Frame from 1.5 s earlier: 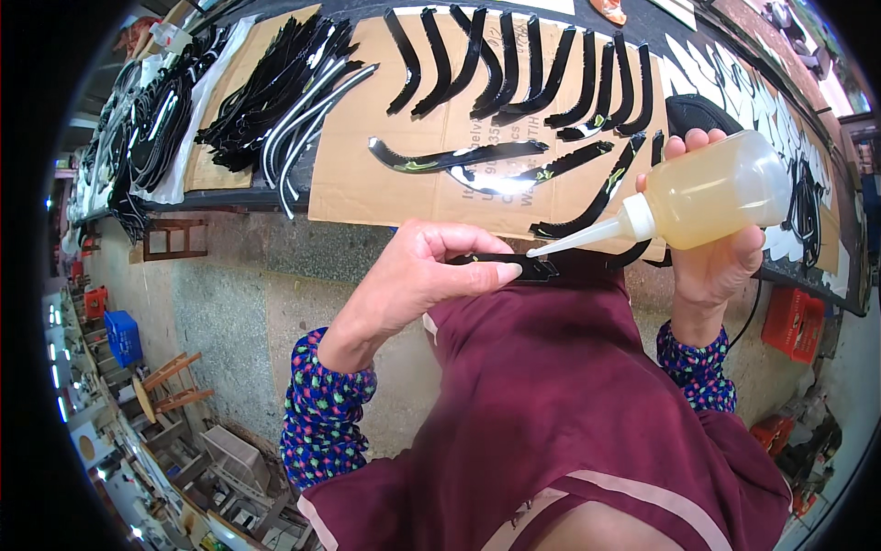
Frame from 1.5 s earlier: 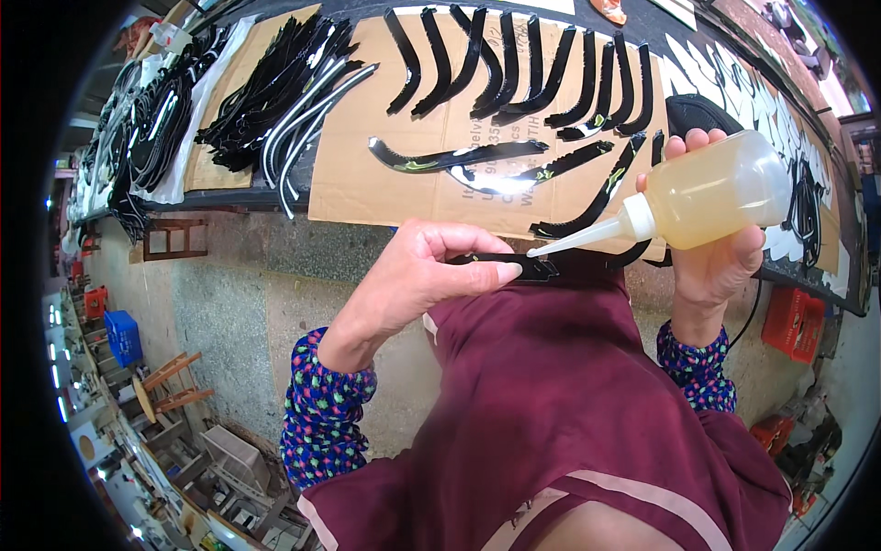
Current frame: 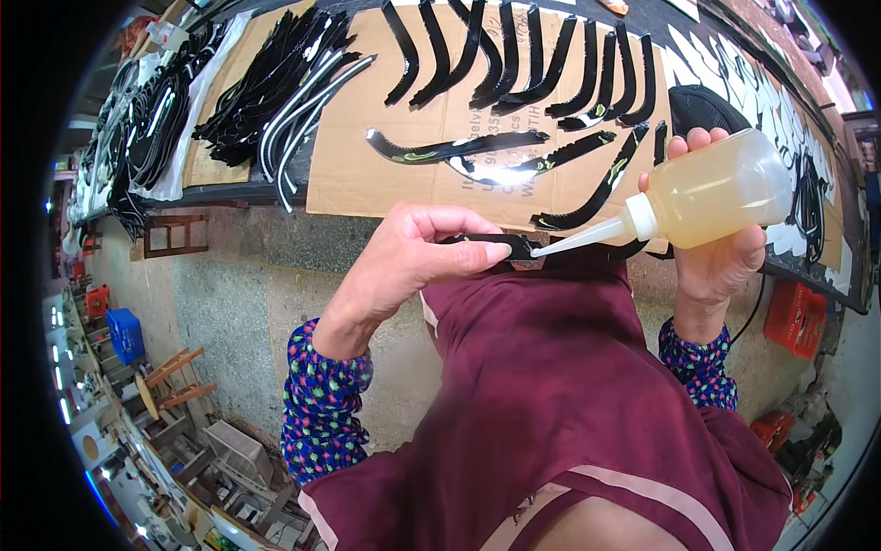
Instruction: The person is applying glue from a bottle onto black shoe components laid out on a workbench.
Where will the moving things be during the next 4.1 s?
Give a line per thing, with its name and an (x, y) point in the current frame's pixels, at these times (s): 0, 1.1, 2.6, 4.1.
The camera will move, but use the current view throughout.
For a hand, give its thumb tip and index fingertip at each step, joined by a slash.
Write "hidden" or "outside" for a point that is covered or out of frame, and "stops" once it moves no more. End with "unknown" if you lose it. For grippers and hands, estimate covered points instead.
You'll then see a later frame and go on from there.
curved black shoe strip: (489, 244) (494, 259) (487, 252) (402, 140)
left hand: (503, 253)/(502, 243) (498, 271)/(503, 264) (494, 265)/(498, 256) (393, 140)/(401, 148)

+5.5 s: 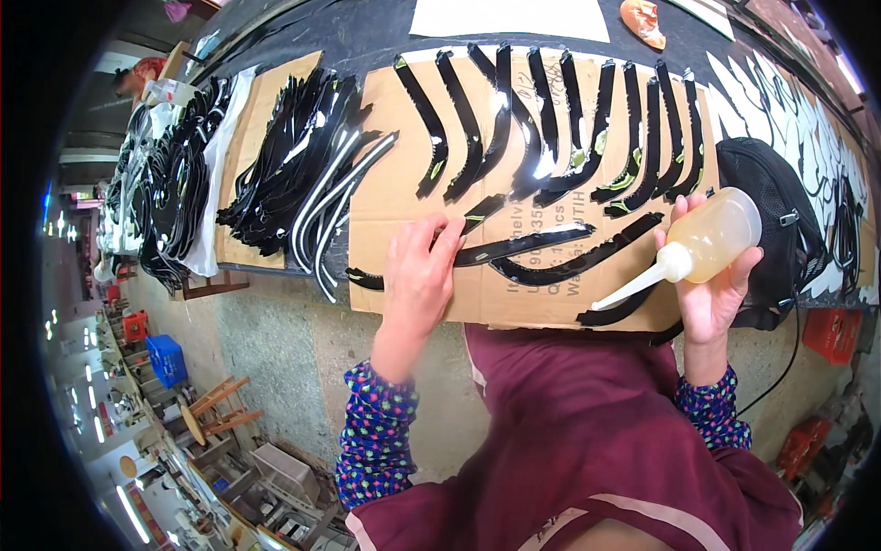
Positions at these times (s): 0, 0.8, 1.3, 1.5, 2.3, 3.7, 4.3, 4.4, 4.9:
glue squeeze bottle: (708, 238) (724, 233) (763, 259) (774, 275) (752, 286) (744, 276) (743, 265) (749, 268) (762, 285)
curved black strip with gray backing: hidden hidden hidden hidden hidden (336, 185) (406, 211) (424, 228) (414, 270)
bunch of gray-backed strips: (330, 200) (330, 200) (356, 164) (357, 161) (343, 179) (341, 203) (428, 190) (445, 210) (395, 229)
left hand: (457, 245)/(459, 220) (361, 168)/(352, 156) (356, 174)/(345, 170) (357, 169)/(344, 170) (356, 200)/(347, 198) (309, 216)/(314, 191) (398, 233)/(391, 207) (420, 248)/(419, 221) (413, 295)/(413, 283)
right hand: (764, 255)/(707, 195) (782, 262)/(723, 179) (803, 300)/(773, 216) (808, 314)/(783, 232) (773, 320)/(761, 241) (765, 321)/(756, 228) (778, 300)/(744, 227) (784, 302)/(744, 228) (796, 325)/(759, 235)

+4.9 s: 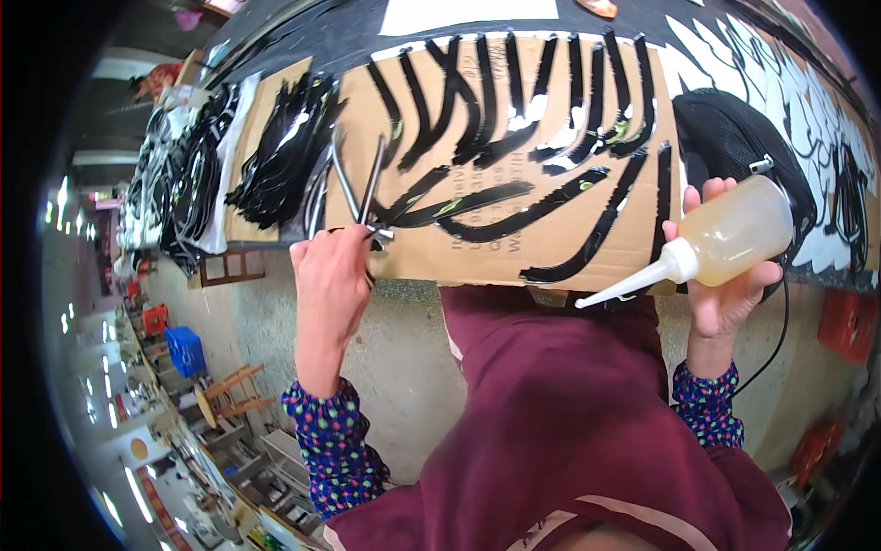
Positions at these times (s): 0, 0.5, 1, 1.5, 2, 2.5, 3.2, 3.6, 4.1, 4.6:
glue squeeze bottle: (730, 233) (550, 188) (325, 179) (325, 178) (473, 181) (621, 173) (625, 193) (603, 194) (612, 196) (629, 199)
curved black strip with gray backing: (361, 227) (263, 238) (250, 301) (311, 365) (338, 349) (359, 328) (402, 330) (399, 326) (400, 328) (403, 320)
bunch of gray-backed strips: (344, 193) (306, 217) (311, 234) (311, 229) (321, 207) stops
left hand: (360, 249)/(360, 239) (261, 244)/(261, 235) (227, 293)/(225, 285) (298, 343)/(301, 329) (345, 348)/(357, 328) (375, 321)/(390, 296) (408, 333)/(433, 337) (405, 332)/(431, 327) stops
right hand: (775, 276)/(723, 180) (613, 177)/(532, 127) (315, 167)/(326, 157) (318, 157)/(326, 152) (481, 215)/(472, 76) (695, 242)/(632, 63) (686, 264)/(627, 90) (644, 273)/(610, 88) (649, 278)/(616, 91) (679, 279)/(628, 92)

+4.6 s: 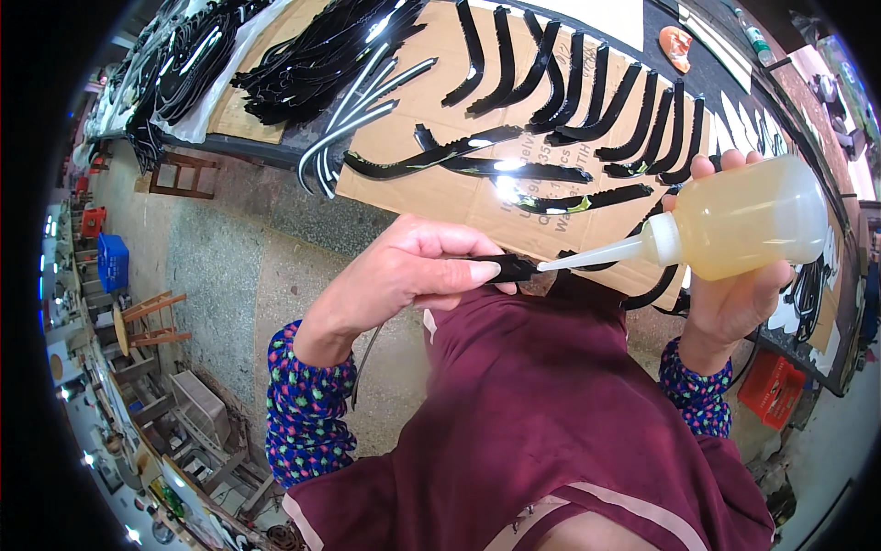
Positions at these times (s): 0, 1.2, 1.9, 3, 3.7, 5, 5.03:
curved black strip with gray backing: (482, 262) (493, 252) (503, 264) (502, 260) (498, 248) (515, 264) (516, 265)
left hand: (492, 269)/(509, 279) (503, 258)/(519, 267) (512, 273)/(526, 278) (508, 269)/(525, 275) (499, 257)/(513, 266) (518, 272)/(532, 284) (518, 273)/(532, 284)
right hand: (787, 269)/(744, 150) (784, 266)/(741, 157) (786, 259)/(737, 148) (782, 264)/(736, 153) stops

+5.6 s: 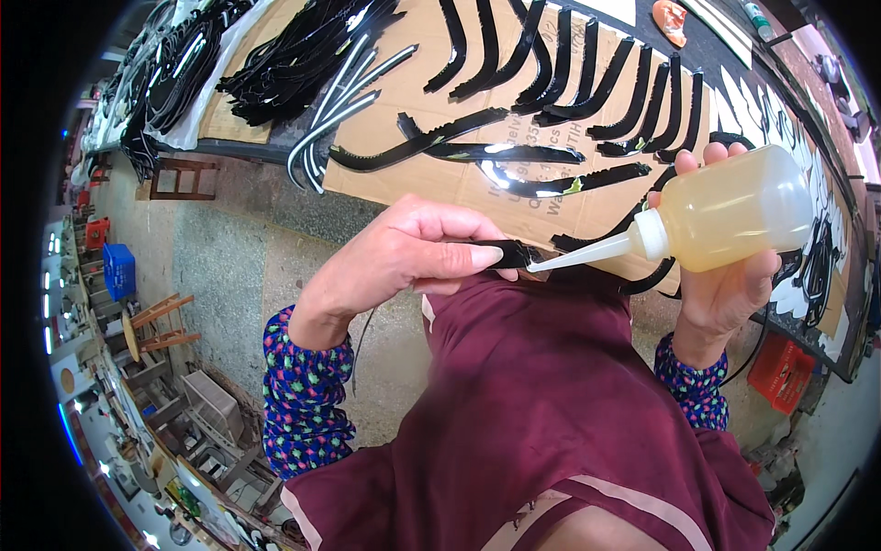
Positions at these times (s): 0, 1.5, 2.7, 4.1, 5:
glue squeeze bottle: (725, 209) (751, 243) (772, 280) (789, 273) (790, 270)
curved black strip with gray backing: (479, 247) (331, 41) (387, 48) stops
curved black shoe strip: (569, 185) (569, 185) (569, 185) (549, 164) (551, 166)
left hand: (494, 251)/(510, 266) outside (540, 159)/(539, 144) (571, 150)/(565, 144) (568, 157)/(567, 151)
right hand: (773, 256)/(730, 145) (781, 267)/(758, 213) (778, 334)/(788, 248) (799, 317)/(805, 255) (799, 313)/(807, 253)

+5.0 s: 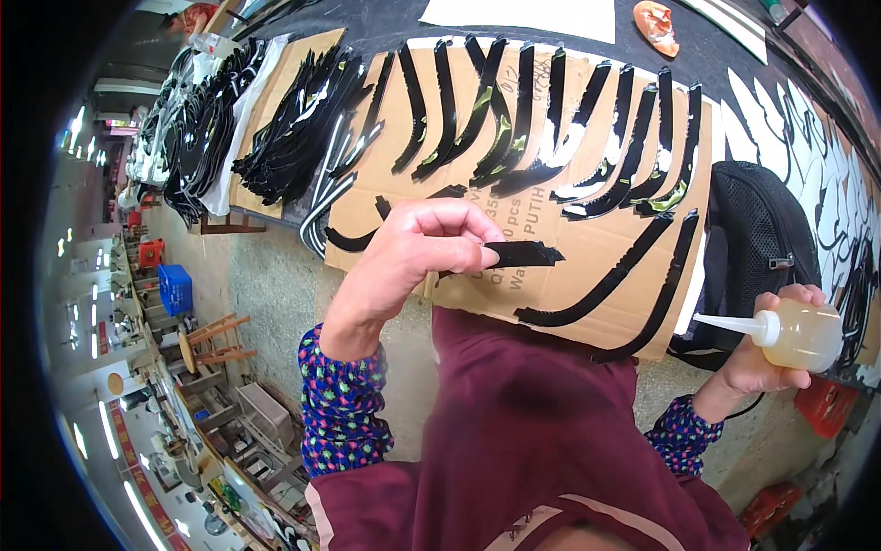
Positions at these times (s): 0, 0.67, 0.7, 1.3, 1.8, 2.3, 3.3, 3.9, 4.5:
glue squeeze bottle: (798, 335) (801, 332) (801, 333) (755, 231) (743, 224) (737, 222) hidden hidden hidden
curved black shoe strip: (493, 253) (501, 246) (505, 247) (524, 270) (524, 277) stops
left hand: (489, 257)/(494, 246) (495, 245)/(499, 239) (497, 247)/(501, 242) (519, 277)/(523, 265) (517, 283)/(521, 272) stops
right hand: (798, 393)/(825, 311) (804, 394)/(827, 306) (805, 393)/(826, 300) (803, 264)/(774, 179) (791, 250)/(761, 169) (785, 249)/(756, 168) unknown

